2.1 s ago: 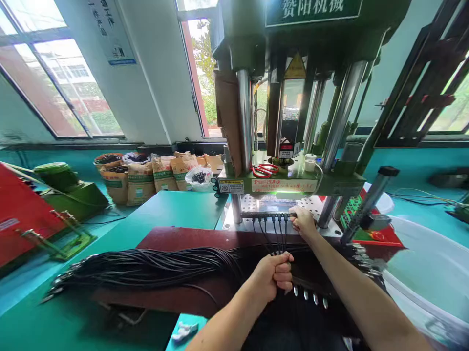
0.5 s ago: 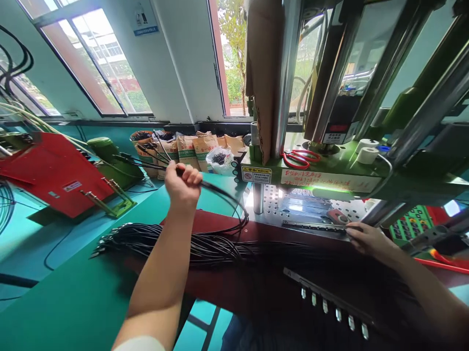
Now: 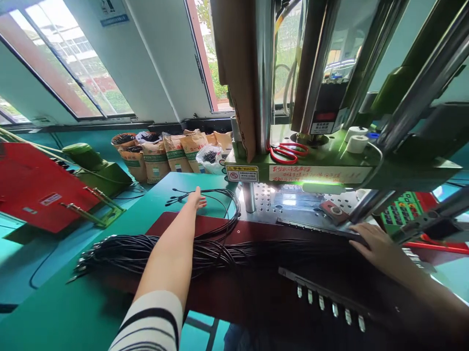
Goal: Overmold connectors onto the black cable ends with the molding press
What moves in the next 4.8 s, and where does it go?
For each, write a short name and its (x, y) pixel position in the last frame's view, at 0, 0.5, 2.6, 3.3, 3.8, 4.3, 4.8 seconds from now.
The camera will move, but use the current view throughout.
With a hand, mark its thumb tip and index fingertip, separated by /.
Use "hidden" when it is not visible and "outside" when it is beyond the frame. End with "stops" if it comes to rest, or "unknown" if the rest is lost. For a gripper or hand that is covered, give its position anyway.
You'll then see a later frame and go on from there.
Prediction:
metal connector jig bar: (318, 229) (307, 228) stops
metal connector jig bar: (322, 292) (317, 283) (303, 196) (301, 195) (298, 190) (293, 190) (292, 189)
bunch of black cables with metal connectors: (321, 322) (322, 330) (306, 222) (305, 222) (307, 218) (306, 218) (303, 216)
left hand: (206, 184)/(206, 192) (283, 315)/(279, 311) (286, 196)/(284, 191) stops
right hand: (352, 244)/(347, 238) (389, 314)/(360, 296) (317, 195)/(318, 197) (315, 193)/(310, 191) (309, 193)/(307, 192) (301, 193)/(302, 192) (296, 196)/(292, 190)

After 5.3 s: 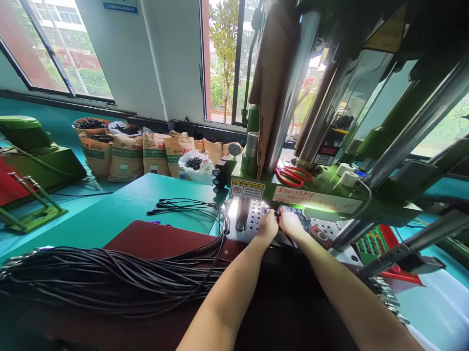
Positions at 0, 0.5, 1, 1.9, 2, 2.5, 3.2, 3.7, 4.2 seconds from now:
metal connector jig bar: (280, 212) (280, 213) (280, 214) (287, 215) (287, 214) (283, 212) (282, 215) (298, 217) hidden
left hand: (275, 218)/(276, 212) (275, 218)/(276, 211) (273, 216)/(276, 214) (281, 223)/(283, 220) (282, 225)/(284, 219) (280, 223)/(281, 220) (278, 223)/(276, 215) (287, 218)/(285, 211) (302, 225)/(298, 219)
right hand: (281, 217)/(281, 214) (283, 220)/(278, 213) (281, 220)/(277, 216) (290, 212)/(292, 212) (290, 212)/(292, 212) (289, 215)/(289, 212) (279, 217)/(283, 215) (311, 224)/(308, 230) (299, 223)/(296, 223)

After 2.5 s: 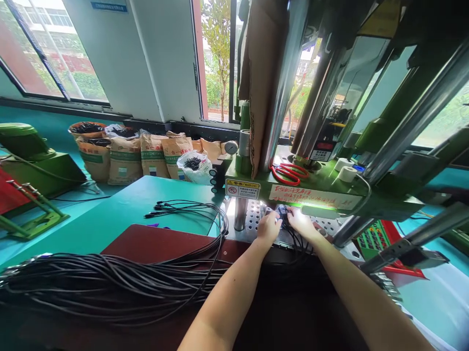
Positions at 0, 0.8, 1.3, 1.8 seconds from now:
metal connector jig bar: (282, 210) (280, 212) (297, 214) hidden
left hand: (279, 221)/(280, 218) (277, 221)/(275, 213) (285, 216)/(283, 209) (301, 222)/(297, 216)
right hand: (288, 212)/(288, 209) (278, 215)/(282, 213) (310, 221)/(308, 226) (299, 220)/(296, 220)

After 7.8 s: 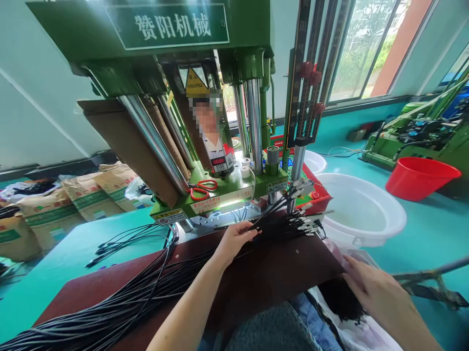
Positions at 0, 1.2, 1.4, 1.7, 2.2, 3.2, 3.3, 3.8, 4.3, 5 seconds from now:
metal connector jig bar: (232, 223) (232, 223) (232, 223) (232, 223) (232, 223) (232, 223) (232, 223) (232, 223) (236, 223) (278, 232)
bunch of black cables with metal connectors: (255, 224) (277, 218) (281, 223) (294, 244) (296, 250) (320, 261) (321, 263) (297, 298) (262, 277) (276, 284)
left hand: (258, 230)/(260, 231) (273, 223)/(271, 230) (277, 230)/(274, 234) (286, 258)/(282, 249) (277, 247)/(277, 246) (329, 265)/(327, 275) (329, 267)/(326, 277) (303, 269)/(306, 276) (266, 247)/(263, 256) (293, 254)/(287, 258)

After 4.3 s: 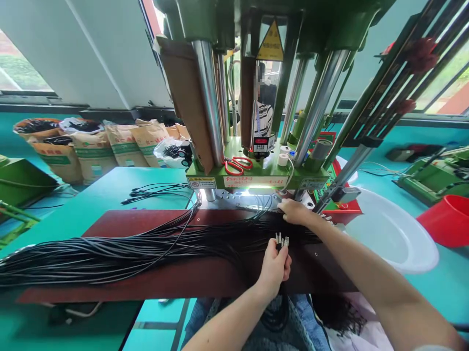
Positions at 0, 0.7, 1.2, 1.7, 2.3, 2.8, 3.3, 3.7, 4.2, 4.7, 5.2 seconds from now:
metal connector jig bar: (259, 209) (309, 232) (307, 231) (305, 230) (304, 230) (303, 230) (308, 231) (303, 231) (303, 229) (297, 232) (299, 231)
bunch of black cables with metal connectors: (281, 268) (292, 279) (291, 277) (289, 282) (286, 279) (284, 288) (290, 293) (288, 292) (281, 282) (279, 284) (272, 283)
left hand: (291, 242)/(284, 249) (319, 258)/(308, 259) (307, 244)/(299, 248) (314, 249)/(302, 253) (290, 232)/(286, 241) (301, 250)/(295, 258) (303, 253)/(298, 261) (303, 253)/(297, 262) (296, 235)/(292, 250) (300, 240)/(290, 253) (276, 228)/(280, 238)
right hand: (286, 214)/(281, 213) (322, 246)/(309, 239) (317, 249)/(309, 238) (317, 251)/(308, 238) (318, 250)/(309, 238) (320, 254)/(309, 241) (324, 259)/(315, 244) (321, 261)/(311, 245) (321, 254)/(312, 241) (317, 255)/(306, 243) (317, 253)/(308, 242)

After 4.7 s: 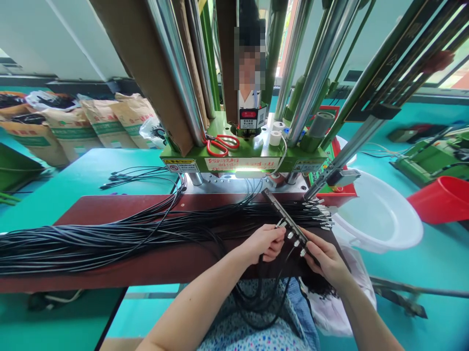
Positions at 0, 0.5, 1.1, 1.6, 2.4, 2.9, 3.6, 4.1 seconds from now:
metal connector jig bar: (287, 218) (289, 217) (296, 217) (291, 218) (287, 218) (284, 219) (282, 222) (283, 239)
bunch of black cables with metal connectors: (264, 271) (255, 270) (198, 284) (261, 270) (259, 270) (257, 272) (259, 274) (261, 288)
left hand: (289, 227)/(278, 239) (263, 215)/(268, 224) (123, 214)/(127, 222) (284, 216)/(276, 221) (265, 206)/(266, 216) (270, 210)/(263, 222) (268, 211)/(263, 223) (264, 244)/(258, 250)
right hand: (305, 242)/(296, 228) (306, 240)/(298, 227) (311, 237)/(304, 224) (310, 241)/(301, 228) (306, 239)/(299, 228) (304, 240)/(297, 229) (301, 242)/(295, 229) (307, 254)/(294, 240)

